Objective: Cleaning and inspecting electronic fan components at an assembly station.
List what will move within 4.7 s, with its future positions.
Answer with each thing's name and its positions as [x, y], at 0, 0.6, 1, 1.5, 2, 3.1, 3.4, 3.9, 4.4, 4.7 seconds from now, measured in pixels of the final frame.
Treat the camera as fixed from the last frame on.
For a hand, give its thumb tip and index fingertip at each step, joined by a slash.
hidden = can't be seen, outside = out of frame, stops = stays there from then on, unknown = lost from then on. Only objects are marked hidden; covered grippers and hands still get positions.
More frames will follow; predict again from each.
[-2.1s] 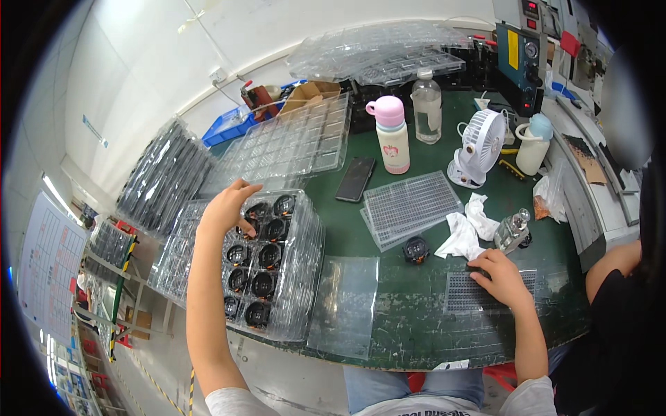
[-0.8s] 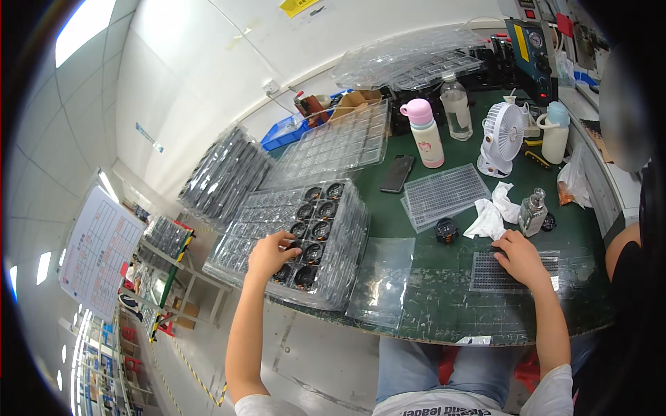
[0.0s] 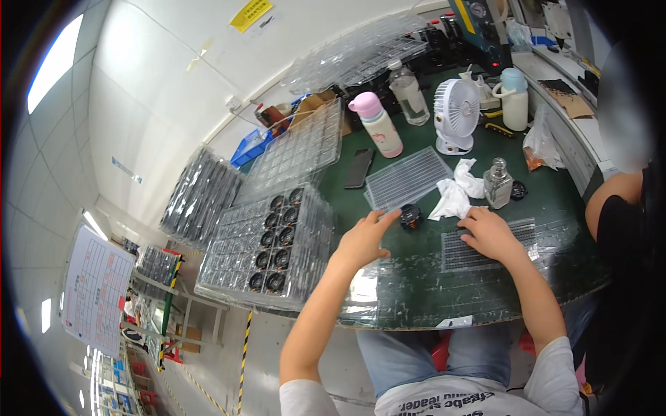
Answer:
left hand: [385, 251]/[395, 212] [402, 237]/[415, 210] [453, 238]/[453, 219] [463, 237]/[461, 229] [458, 240]/[456, 231] unknown

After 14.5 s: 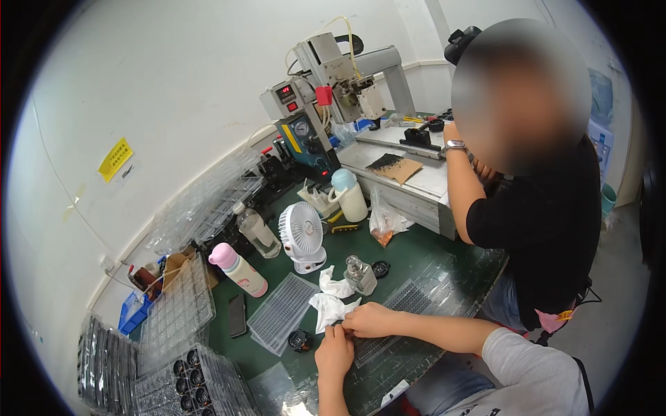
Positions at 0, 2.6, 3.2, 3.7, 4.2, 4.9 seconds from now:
round black fan component: hidden hidden hidden [426, 301] [426, 301] [323, 319]
left hand: [349, 337]/[341, 333] [350, 337]/[342, 334] [351, 337]/[342, 334] [347, 338]/[340, 334] [409, 305]/[401, 300] [318, 310]/[319, 306]
right hand: [352, 332]/[353, 327] [352, 333]/[353, 328] [353, 332]/[353, 328] [352, 334]/[351, 330] [347, 333]/[346, 329] [347, 320]/[345, 316]

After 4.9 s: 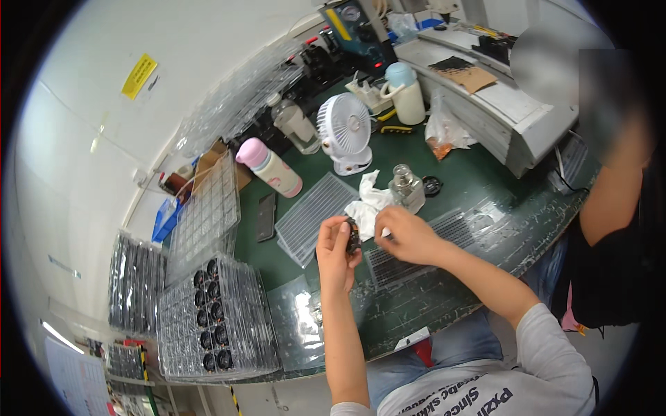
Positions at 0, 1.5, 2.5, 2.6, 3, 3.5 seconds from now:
round black fan component: [352, 236] [363, 251] stops
left hand: [348, 224]/[350, 220] [363, 238]/[368, 233] [364, 238]/[369, 233] unknown
right hand: [379, 240]/[378, 234] [375, 249]/[373, 246] stops

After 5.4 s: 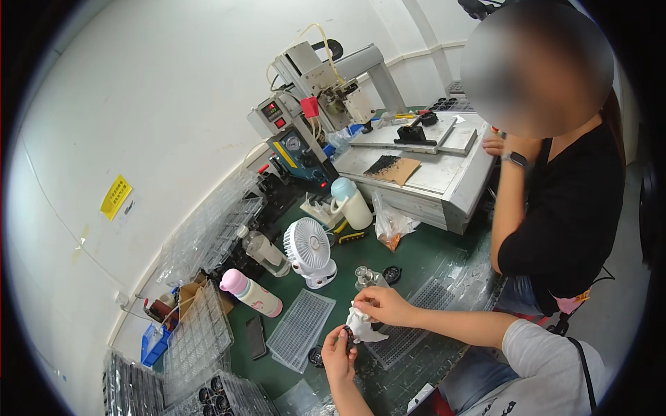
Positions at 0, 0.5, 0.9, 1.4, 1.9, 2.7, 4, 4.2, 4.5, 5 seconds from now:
round black fan component: [348, 337] [348, 339] [349, 339] [348, 340] [344, 344] [347, 342] [337, 340] [336, 342] [321, 346] [312, 354]
left hand: [342, 330]/[344, 326] [342, 330]/[344, 326] [342, 330]/[344, 326] [339, 330]/[341, 328] [337, 332]/[338, 329] [340, 332]/[342, 330] [328, 333]/[331, 324] [330, 336]/[331, 325] [311, 341]/[311, 336] [307, 349]/[309, 344]
right hand: [358, 308]/[357, 305] [359, 317]/[351, 314] [360, 323]/[352, 313] [355, 328]/[350, 320] [357, 340]/[350, 332] [356, 334]/[352, 325] [362, 335]/[352, 328] [362, 326]/[355, 316] [369, 323]/[362, 322] [367, 328]/[368, 324]

